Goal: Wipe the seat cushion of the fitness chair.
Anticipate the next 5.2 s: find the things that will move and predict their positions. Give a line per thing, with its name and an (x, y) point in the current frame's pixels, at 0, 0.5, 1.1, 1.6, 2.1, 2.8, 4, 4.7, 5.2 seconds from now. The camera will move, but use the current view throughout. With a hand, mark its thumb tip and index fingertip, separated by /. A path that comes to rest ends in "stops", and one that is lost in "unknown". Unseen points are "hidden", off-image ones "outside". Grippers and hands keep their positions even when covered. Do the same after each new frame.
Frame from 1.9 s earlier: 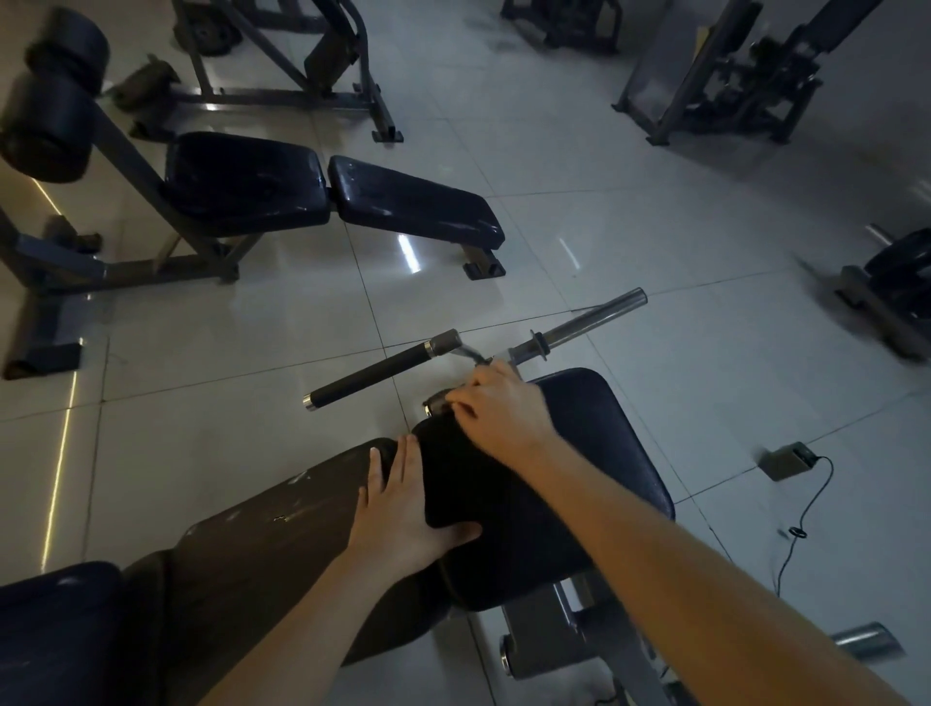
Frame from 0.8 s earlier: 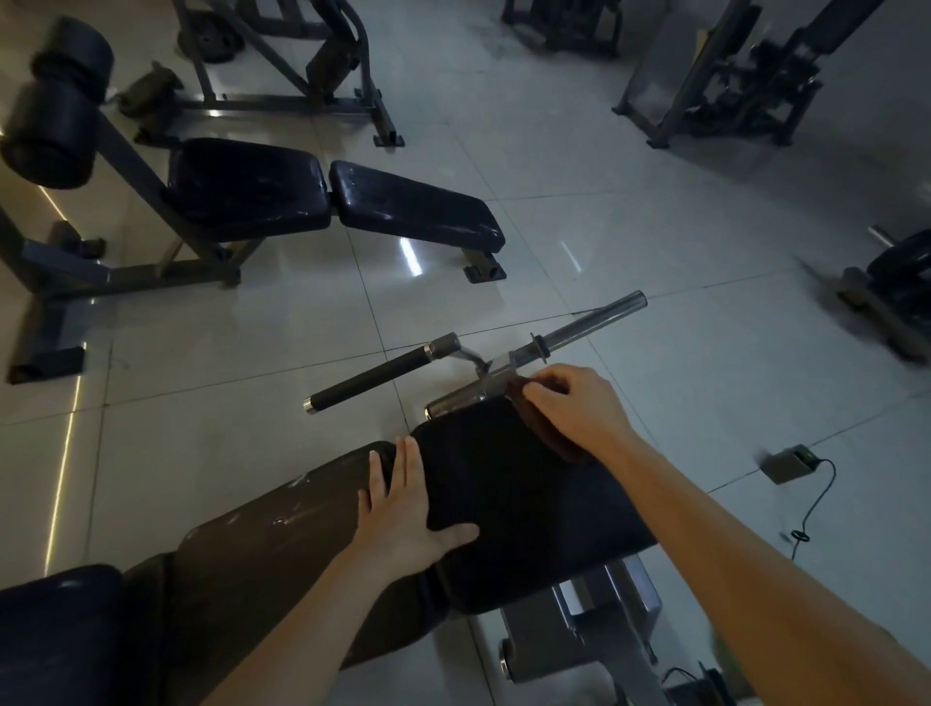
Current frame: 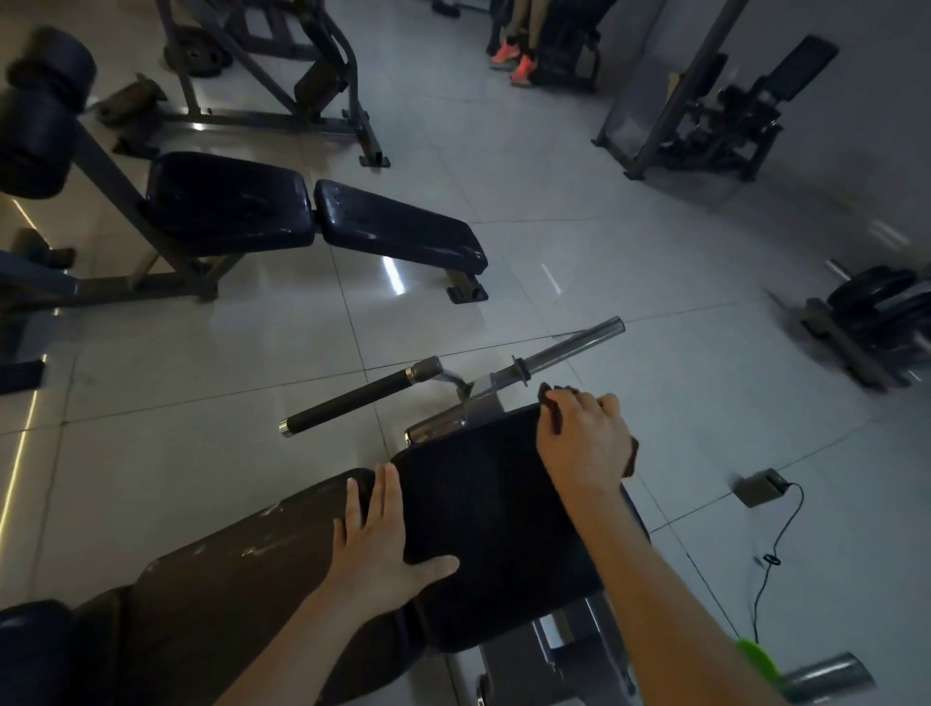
dark brown cleaning cloth: (588, 428) (595, 414) (565, 417) (474, 436) (418, 468) (440, 449) (567, 407) (448, 457) (447, 548)
left hand: (456, 554)/(386, 460) (456, 550)/(386, 457) (457, 551)/(388, 454) (461, 554)/(383, 455) (448, 560)/(345, 486) (442, 562)/(341, 490) (440, 566)/(340, 494) (447, 570)/(342, 496) (355, 552)/(360, 491)
right hand: (552, 406)/(560, 398) (556, 404)/(557, 399) (519, 403)/(523, 402) (427, 415)/(434, 417) (363, 508)/(351, 501) (409, 463)/(395, 453) (529, 392)/(530, 382) (403, 466)/(403, 456) (396, 614)/(388, 606)

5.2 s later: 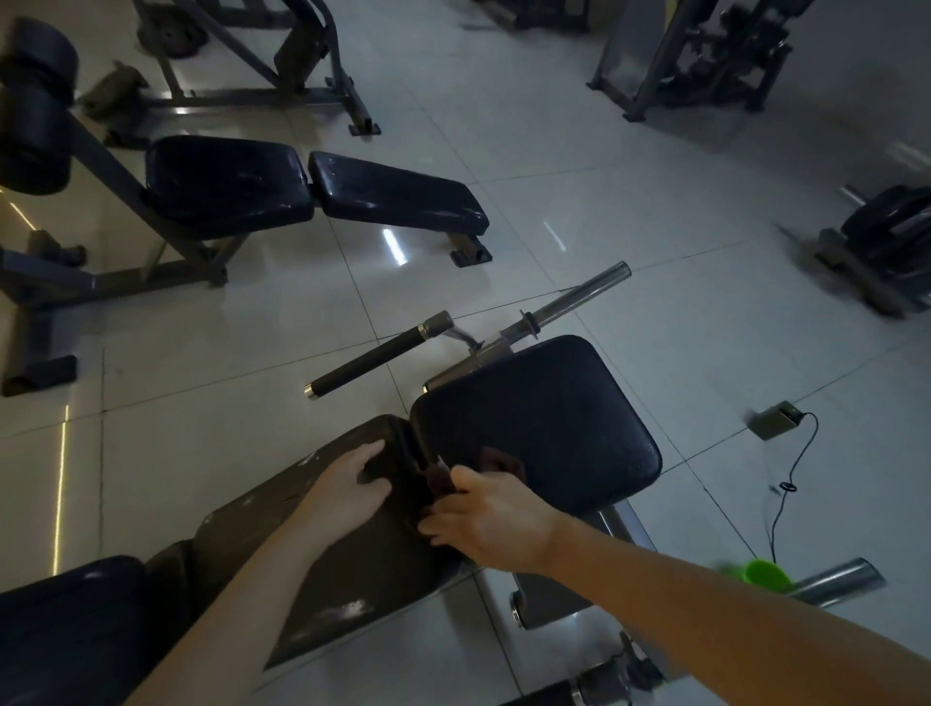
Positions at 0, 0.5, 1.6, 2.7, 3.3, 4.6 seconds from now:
dark brown cleaning cloth: (473, 475) (450, 373) (564, 367) (597, 371) (487, 462) (443, 432)
left hand: (389, 485)/(388, 433) (376, 504)/(397, 436) (443, 470)/(449, 413) (447, 476)/(452, 419) (390, 497)/(422, 447) (391, 463)/(400, 411)
right hand: (432, 531)/(424, 527) (435, 390)/(418, 373) (531, 390)/(523, 372) (580, 383)/(576, 361) (455, 482)/(449, 462) (428, 441)/(414, 419)

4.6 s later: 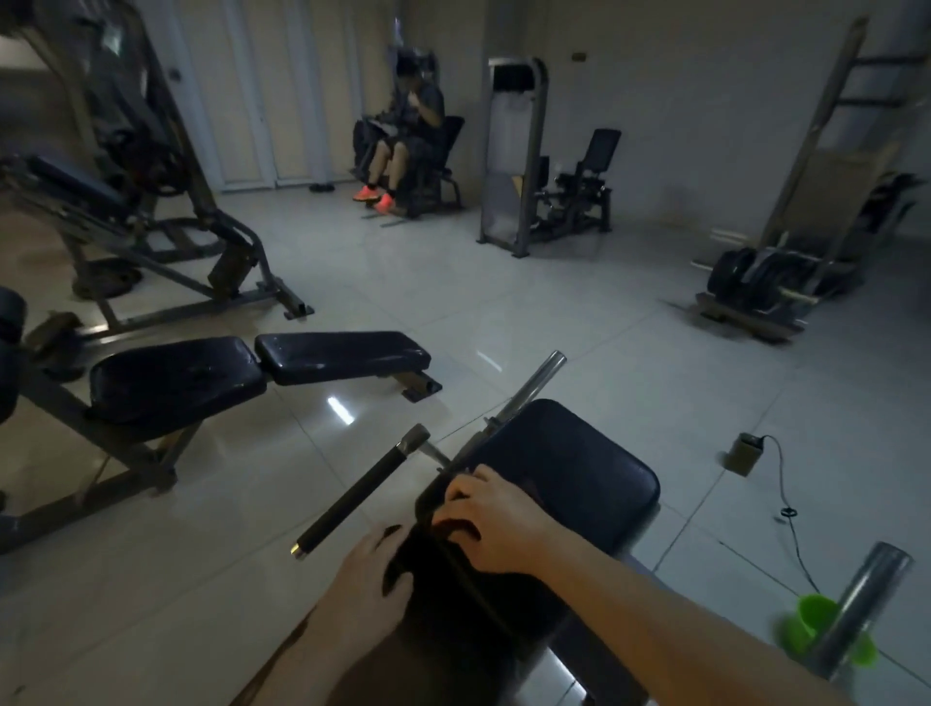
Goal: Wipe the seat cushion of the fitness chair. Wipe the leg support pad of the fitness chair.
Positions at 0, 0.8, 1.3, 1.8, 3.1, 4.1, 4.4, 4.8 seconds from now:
dark brown cleaning cloth: (457, 514) (474, 536) (451, 525) (486, 548) outside outside outside outside
left hand: (414, 565)/(409, 510) (409, 644)/(411, 563) (398, 638)/(405, 565) (346, 695)/(369, 641) outside outside outside outside
right hand: (446, 527)/(425, 510) (462, 547)/(453, 520) (439, 531)/(435, 511) (474, 549)/(473, 538) outside outside/(450, 690) outside outside

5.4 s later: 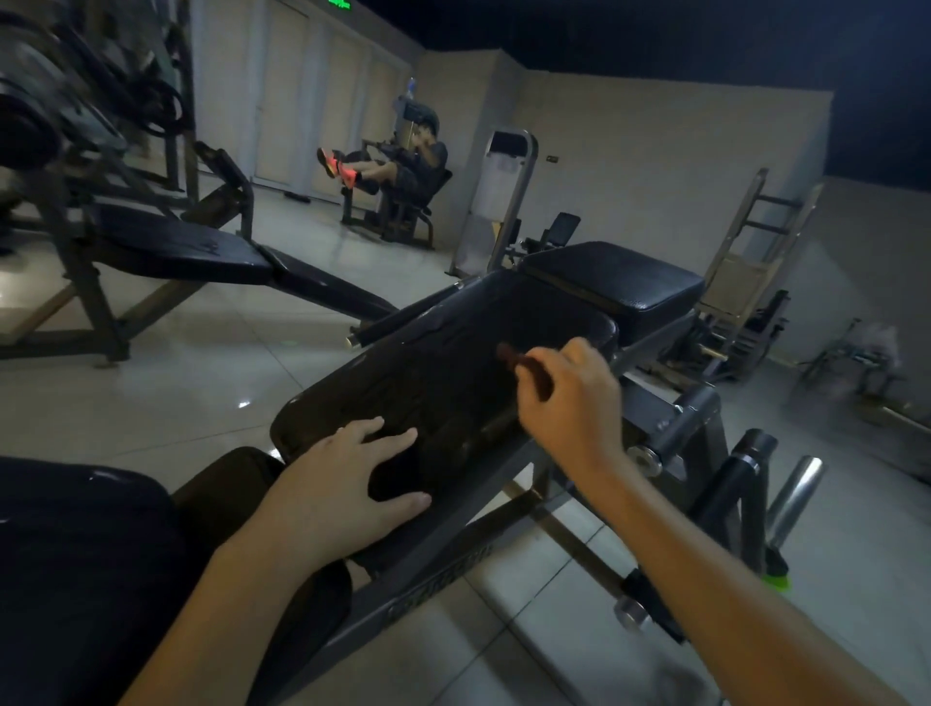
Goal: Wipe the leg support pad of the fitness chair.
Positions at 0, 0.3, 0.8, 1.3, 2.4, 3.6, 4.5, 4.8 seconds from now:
dark brown cleaning cloth: (531, 371) (512, 389) (482, 420) (584, 325) (587, 321) (434, 460) (394, 500) (520, 373)
left hand: (436, 491)/(421, 419) (435, 496)/(420, 421) (437, 459)/(434, 399) (451, 406)/(460, 367) (428, 410)/(452, 371) (414, 395)/(452, 368) (393, 386)/(452, 371) (383, 392)/(448, 378)
right hand: (522, 373)/(531, 362) (511, 392)/(518, 381) (474, 421)/(480, 405) (575, 325)/(582, 317) (572, 325)/(577, 312) (420, 459)/(424, 451) (370, 506)/(374, 505) (514, 374)/(516, 368)

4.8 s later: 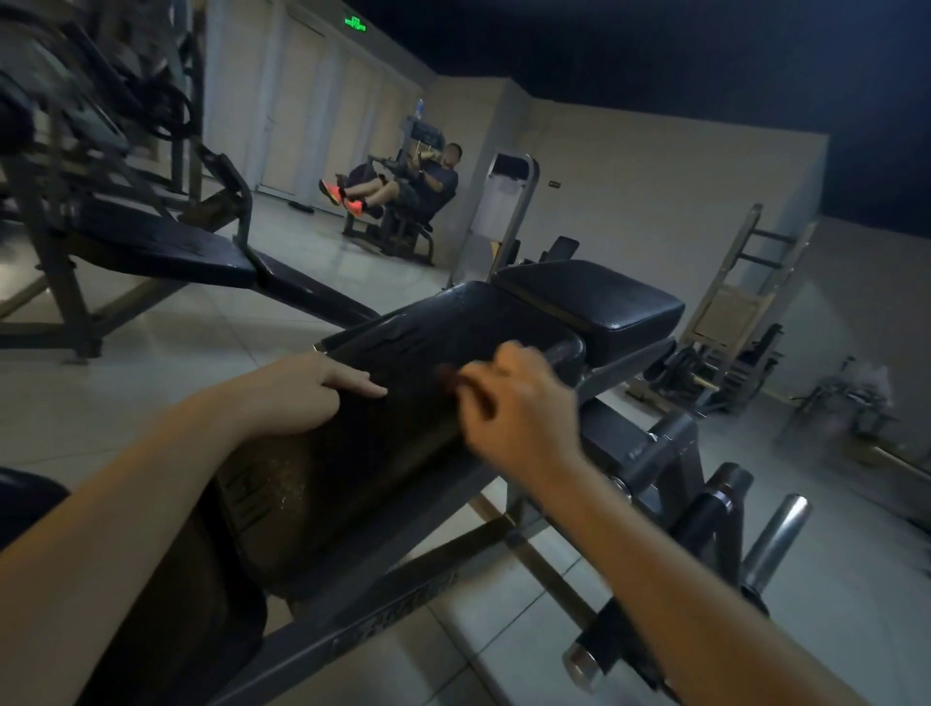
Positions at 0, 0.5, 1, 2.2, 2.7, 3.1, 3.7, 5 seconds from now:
dark brown cleaning cloth: (473, 387) (446, 419) (584, 329) (544, 368) (449, 455) (570, 339) (505, 383) (499, 390)
left hand: (323, 400)/(395, 389) (329, 395)/(395, 385) (314, 398)/(390, 395) (430, 388)/(469, 361) (423, 389)/(466, 365) (421, 391)/(462, 365) (412, 392)/(450, 365) (378, 432)/(409, 392)
right hand: (466, 388)/(468, 381) (432, 414)/(437, 410) (580, 323)/(584, 320) (532, 364)/(540, 352) (438, 454)/(443, 437) (555, 336)/(568, 328) (493, 386)/(501, 374) (492, 391)/(498, 376)

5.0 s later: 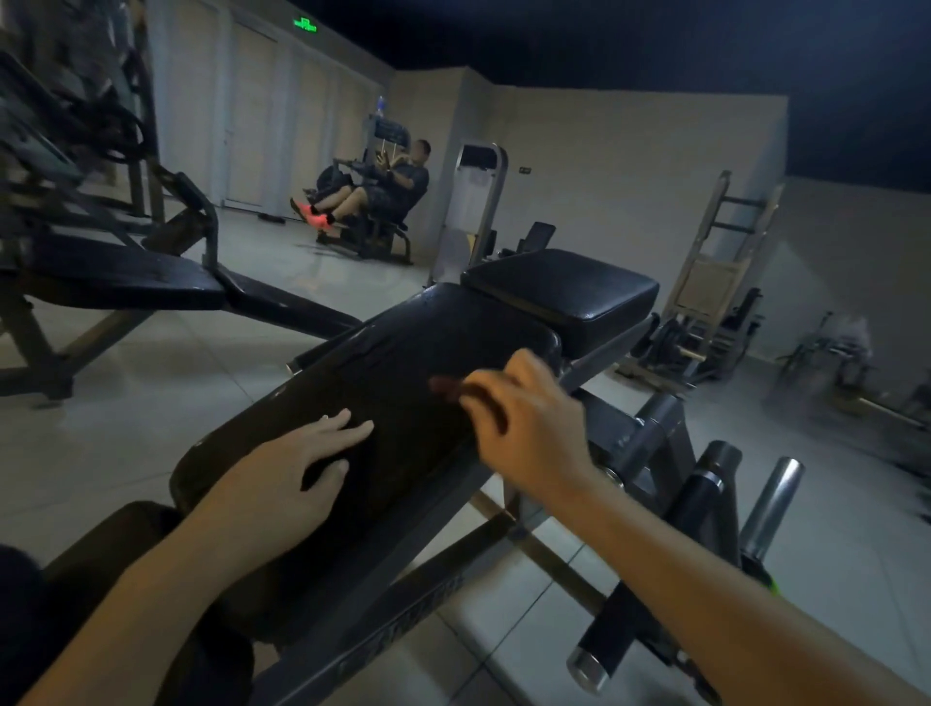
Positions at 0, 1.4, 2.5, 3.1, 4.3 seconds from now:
dark brown cleaning cloth: (474, 397) (414, 439) (414, 381) (416, 367) (422, 361)
left hand: (352, 455)/(380, 411) (365, 454)/(394, 411) (403, 345)/(396, 344) (358, 303)/(367, 302) (418, 296)/(408, 314)
right hand: (466, 399)/(472, 383) (398, 440)/(401, 423) (409, 353)/(413, 338) (481, 324)/(464, 316) (429, 244)/(416, 274)

